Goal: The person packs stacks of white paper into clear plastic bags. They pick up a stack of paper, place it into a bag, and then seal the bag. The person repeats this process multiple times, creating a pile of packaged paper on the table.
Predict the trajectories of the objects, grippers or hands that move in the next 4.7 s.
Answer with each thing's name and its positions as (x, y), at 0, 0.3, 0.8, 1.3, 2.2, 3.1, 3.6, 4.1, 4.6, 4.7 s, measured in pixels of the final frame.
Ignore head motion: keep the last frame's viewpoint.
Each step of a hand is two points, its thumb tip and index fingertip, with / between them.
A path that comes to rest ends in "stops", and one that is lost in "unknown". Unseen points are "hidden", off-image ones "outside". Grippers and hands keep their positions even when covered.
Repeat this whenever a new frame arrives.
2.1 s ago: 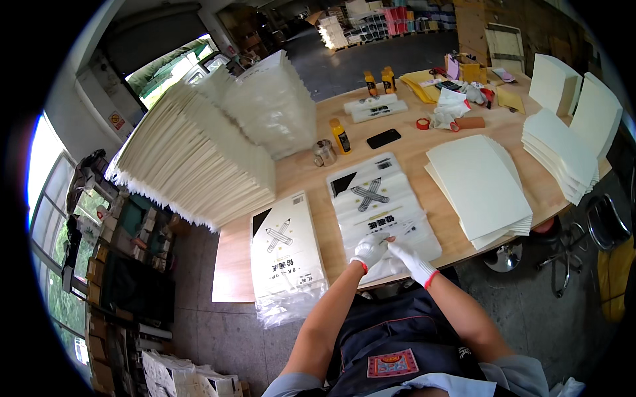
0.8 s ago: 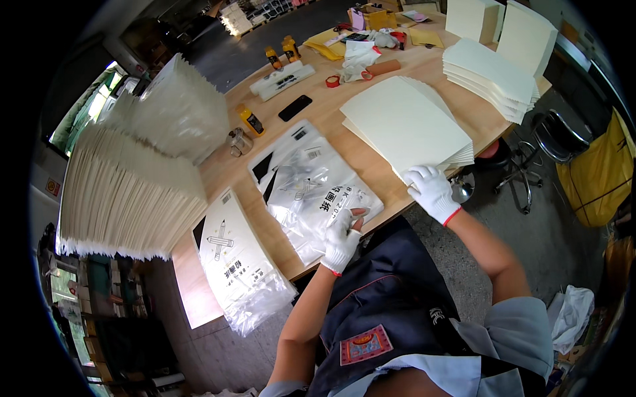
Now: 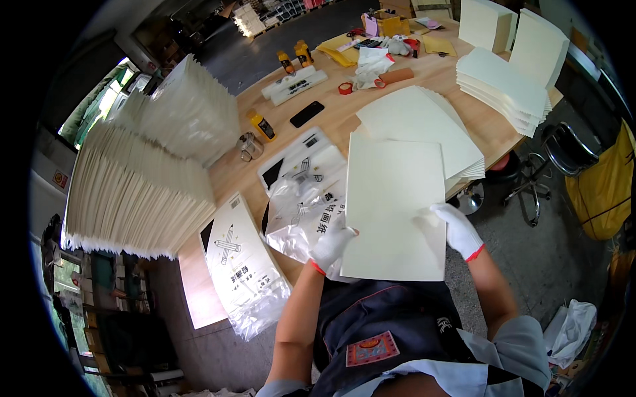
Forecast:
clear printed plastic bag: (310, 213) (325, 238) (273, 231) (326, 200) (352, 264) (328, 225) (351, 229) (344, 228) (237, 256) (241, 259)
stack of white paper: (396, 206) (410, 194) (353, 241) (341, 211) (349, 264) (328, 220) (347, 222) (339, 222) (233, 251) (238, 255)
left hand: (365, 232)/(361, 215) (407, 259)/(397, 222) (313, 247)/(308, 208) (393, 252)/(396, 248) (354, 348)/(347, 352) (369, 286)/(370, 285) (314, 293)/(330, 292) (314, 277)/(314, 279) (230, 307)/(225, 301) (246, 307)/(237, 301)
right hand: (437, 212)/(429, 208) (414, 224)/(413, 221) (398, 254)/(401, 242) (354, 226)/(347, 212) (432, 314)/(441, 310) (366, 240)/(366, 238) (394, 244)/(389, 243) (393, 260)/(387, 264) (279, 265)/(285, 266) (281, 266)/(291, 268)

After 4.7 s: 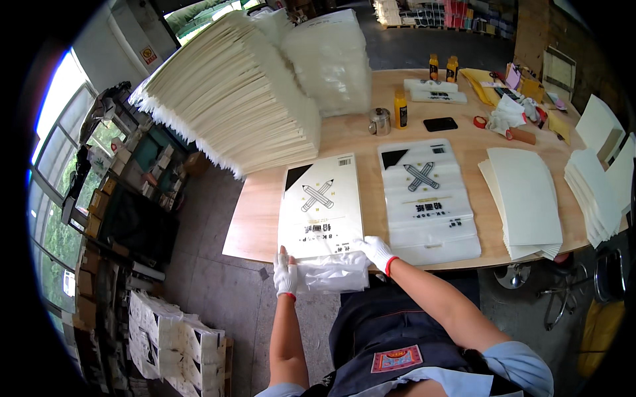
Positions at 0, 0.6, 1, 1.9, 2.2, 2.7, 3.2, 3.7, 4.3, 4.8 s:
clear printed plastic bag: (427, 199) (427, 199) (444, 199) (454, 201) (467, 212) (489, 241) (454, 198) (473, 206) (461, 205) (472, 216)
stack of white paper: (525, 196) (525, 196) (525, 196) (525, 196) (525, 196) (525, 196) (531, 197) (536, 196) (492, 247) (503, 229)
left hand: (295, 258)/(288, 248) (313, 243)/(302, 228) (433, 251)/(427, 245) (431, 217)/(429, 218) (432, 199)/(435, 185) (488, 309)/(498, 307) (447, 239)/(451, 232) (484, 248)/(486, 244) (463, 256)/(470, 237) (455, 205)/(455, 190)
right hand: (358, 241)/(364, 247) (395, 295)/(390, 296) (420, 298)/(413, 297) (442, 230)/(435, 232) (467, 255)/(463, 268) (438, 239)/(440, 232) (509, 247)/(514, 235) (519, 239)/(522, 232) (512, 264)/(504, 257) (511, 274)/(519, 276)

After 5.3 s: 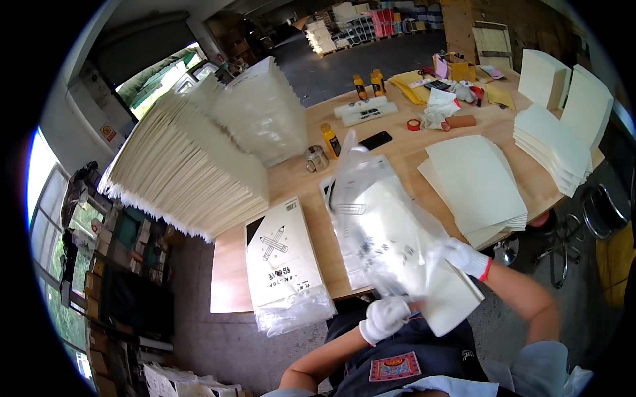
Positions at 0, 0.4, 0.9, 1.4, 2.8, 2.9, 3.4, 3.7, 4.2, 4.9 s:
clear printed plastic bag: (383, 223) (381, 225) (382, 261) (387, 264) (278, 262) stops
stack of white paper: (412, 253) (390, 239) (389, 274) (389, 266) (277, 253) (278, 255) stops
clear printed plastic bag: (402, 274) (402, 274) (402, 274) (402, 274) (402, 274) (402, 274) (406, 268) (395, 270) (360, 232) (383, 248)
left hand: (403, 304)/(414, 291) (427, 273)/(437, 258) (364, 317)/(361, 315) (357, 328)/(351, 330) (249, 304)/(243, 296) (252, 305)/(243, 296) (378, 270)/(374, 253) (367, 255)/(368, 250) (323, 185)/(303, 174) (376, 273)/(371, 259)
right hand: (429, 255)/(425, 255) (403, 273)/(403, 262) (435, 291)/(443, 289) (438, 316)/(447, 319) (313, 281)/(317, 282) (309, 282)/(316, 282) (393, 314)/(394, 303) (389, 313)/(391, 305) (393, 311)/(394, 304) (401, 316)/(401, 309)

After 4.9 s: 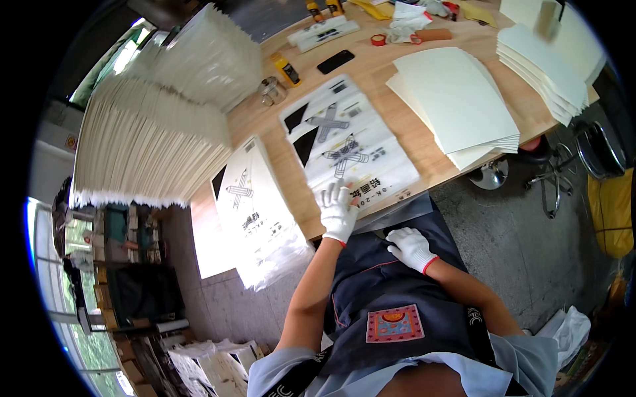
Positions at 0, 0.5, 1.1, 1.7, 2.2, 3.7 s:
clear printed plastic bag: (360, 174) (353, 167) (347, 160) (349, 153) stops
left hand: (356, 202)/(349, 187) (370, 203)/(360, 181) (368, 193)/(356, 179) (354, 155)/(336, 138) (356, 159)/(338, 140) (364, 221)/(358, 206)
right hand: (390, 248)/(389, 239) (390, 249)/(389, 239) (388, 249)/(389, 240) (384, 257)/(385, 250) (385, 273)/(380, 270) (436, 229)/(434, 224)

